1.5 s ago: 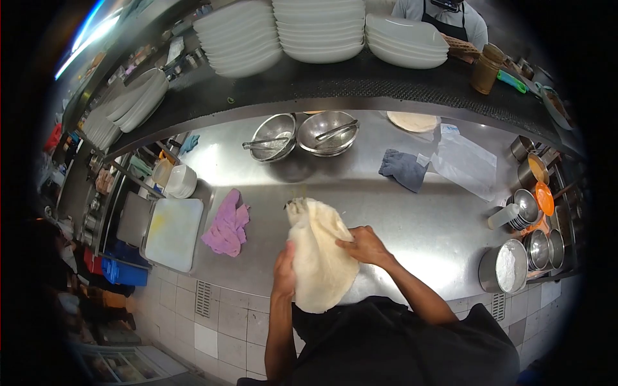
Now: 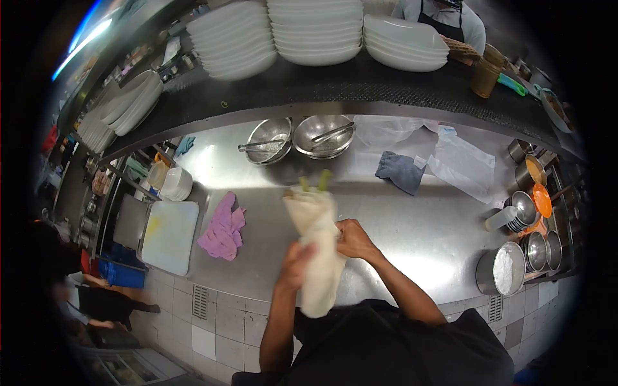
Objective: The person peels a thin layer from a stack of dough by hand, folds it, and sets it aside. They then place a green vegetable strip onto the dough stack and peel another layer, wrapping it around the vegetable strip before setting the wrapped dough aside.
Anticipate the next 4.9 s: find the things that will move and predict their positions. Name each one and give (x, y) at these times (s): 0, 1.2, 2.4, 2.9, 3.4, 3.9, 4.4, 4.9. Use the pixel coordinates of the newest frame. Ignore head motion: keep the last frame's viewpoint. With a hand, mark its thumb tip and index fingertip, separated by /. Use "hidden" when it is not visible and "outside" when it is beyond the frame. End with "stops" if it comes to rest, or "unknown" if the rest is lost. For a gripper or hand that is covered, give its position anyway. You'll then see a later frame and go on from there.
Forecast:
stack of round dough sheets: (318, 251) (322, 246) (309, 254) (296, 268) (303, 266) (306, 259) (320, 261) (322, 259)
left hand: (317, 245)/(326, 242) (324, 260)/(299, 224) (287, 255)/(288, 261) (253, 265)/(276, 250) (287, 258)/(292, 255) (266, 260)/(273, 266) (298, 259)/(288, 252) (304, 250)/(302, 250)
right hand: (326, 239)/(326, 235) (353, 243)/(341, 234) (324, 251)/(329, 245) (312, 255)/(304, 250) (315, 258)/(314, 259) (340, 237)/(339, 237) (338, 240)/(338, 232) (313, 240)/(315, 242)

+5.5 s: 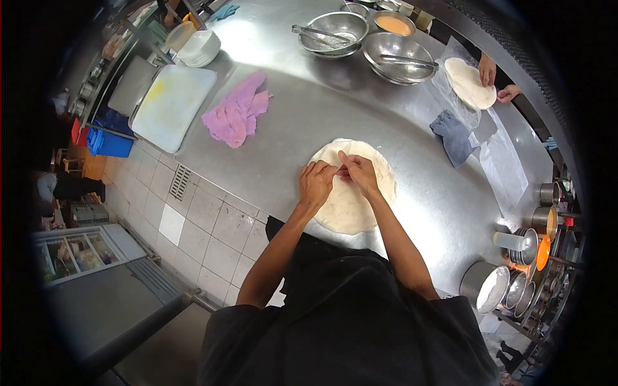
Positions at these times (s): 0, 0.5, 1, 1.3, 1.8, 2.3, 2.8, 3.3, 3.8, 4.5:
left hand: (334, 173)/(336, 171) (334, 175)/(332, 171) (316, 162)/(312, 164) (313, 161)/(310, 163) (313, 168)/(308, 168) (312, 178)/(306, 170) (310, 185)/(306, 172) (312, 193)/(308, 171) (314, 192)/(305, 194) (312, 198)/(306, 198)
right hand: (341, 155)/(341, 163) (347, 170)/(346, 175) (341, 166)/(346, 156) (320, 177)/(317, 169) (322, 181)/(317, 177) (326, 188)/(321, 186) (332, 198)/(327, 195) (324, 201)/(318, 196) stops

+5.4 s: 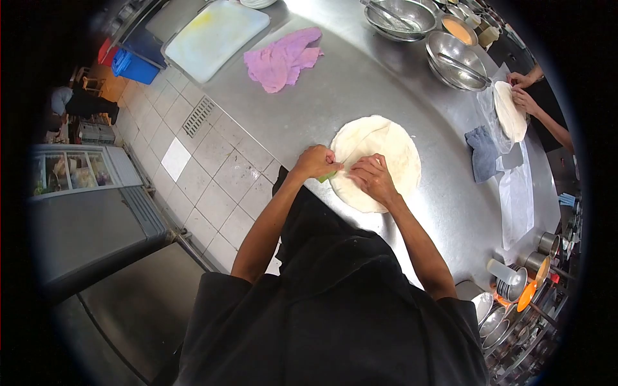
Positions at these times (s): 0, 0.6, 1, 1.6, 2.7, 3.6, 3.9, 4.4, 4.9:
stack of round dough sheets: (376, 164) (375, 167) (374, 175) (378, 185) (376, 188) stops
left hand: (341, 169)/(330, 165) (385, 123)/(384, 117) (368, 127)/(365, 126) (363, 142)/(358, 139) (359, 145)/(356, 145) (371, 147)/(367, 143) (351, 152)/(349, 149) (349, 179)/(346, 178) (359, 182)/(356, 179)
right hand: (356, 179)/(354, 173) (392, 126)/(391, 138) (390, 134)/(390, 145) (373, 150)/(376, 153) (378, 156)/(382, 160) (374, 152)/(382, 160) (370, 165)/(377, 171) (370, 165)/(374, 168) (360, 195)/(371, 178)

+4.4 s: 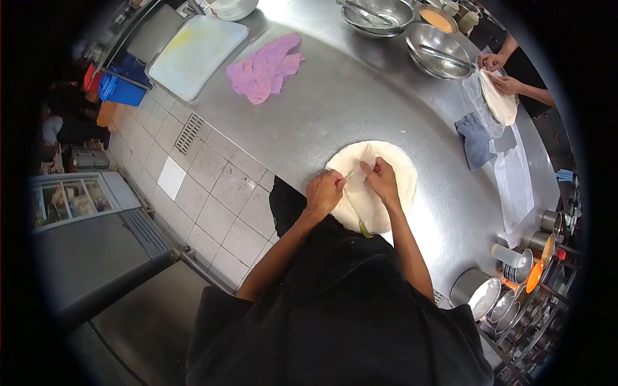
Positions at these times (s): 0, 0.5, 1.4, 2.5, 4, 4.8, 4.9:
stack of round dough sheets: (371, 188) (370, 189) (370, 188) (368, 192) (371, 160) stops
left hand: (343, 182)/(340, 181) (353, 183)/(350, 181) (341, 173)/(326, 166) (361, 155)/(351, 154) (329, 159)/(326, 158) stops
right hand: (362, 165)/(367, 168) (355, 196)/(365, 178) (363, 183)/(375, 187) (360, 160)/(373, 159) (337, 158)/(339, 153) (345, 145)/(346, 145) (346, 144)/(348, 143)

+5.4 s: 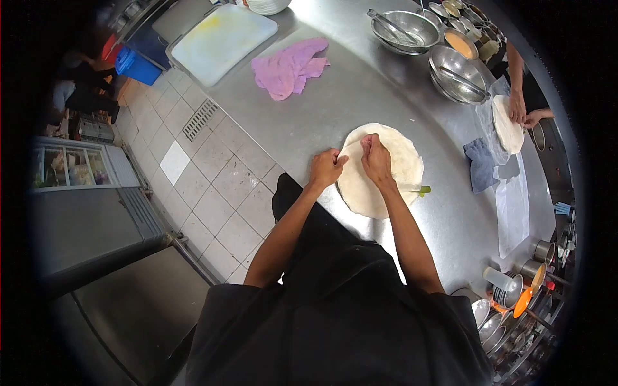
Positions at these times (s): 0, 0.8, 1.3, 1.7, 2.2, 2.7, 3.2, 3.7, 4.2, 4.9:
stack of round dough sheets: (380, 171) (381, 171) (381, 171) (382, 171) (382, 170) (382, 170) (374, 181) (370, 187) (371, 188) (371, 192)
thin translucent dough sheet: hidden hidden (375, 160) (376, 159) (379, 159) (386, 156) (377, 165) (375, 169) (377, 168) (390, 172)
left hand: (348, 157)/(338, 159) (353, 146)/(345, 141) (356, 144)/(347, 137) (361, 140)/(351, 132) (368, 135)/(356, 126) (367, 135)/(356, 128) (344, 163)/(334, 165) (350, 154)/(338, 143) (358, 158)/(343, 153) (366, 163)/(355, 140)
right hand: (366, 143)/(368, 140) (362, 143)/(367, 141) (369, 141)/(373, 140) (371, 138)/(376, 139) (375, 134)/(380, 133) (393, 135)/(398, 140) (387, 145)/(390, 149) (370, 152)/(382, 145) (379, 157)/(384, 160) (411, 154)/(416, 167)

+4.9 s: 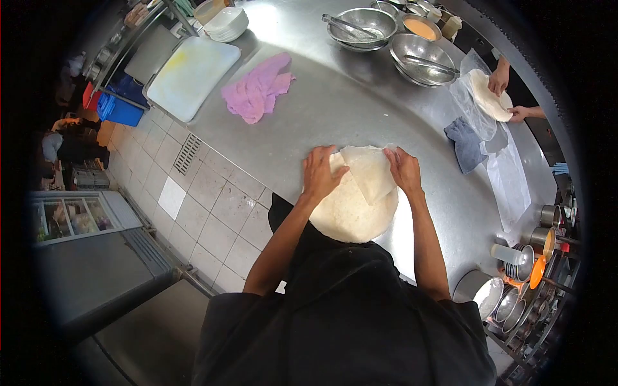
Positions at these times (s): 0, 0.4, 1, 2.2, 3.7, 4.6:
stack of round dough sheets: (352, 196) (350, 195) (353, 196) (369, 201) (369, 201) (353, 196)
thin translucent dough sheet: (370, 172) (382, 166) (398, 166) (464, 185) (492, 199) (442, 200)
left hand: (345, 168)/(330, 148) (353, 164)/(341, 141) (365, 162)/(362, 141) (458, 160)/(454, 159) (470, 187)/(473, 188) (311, 202)/(303, 198)
right hand: (387, 150)/(395, 162) (397, 136)/(406, 145) (428, 144)/(433, 152) (495, 187)/(492, 198) (490, 234)/(494, 230) (392, 207)/(394, 207)

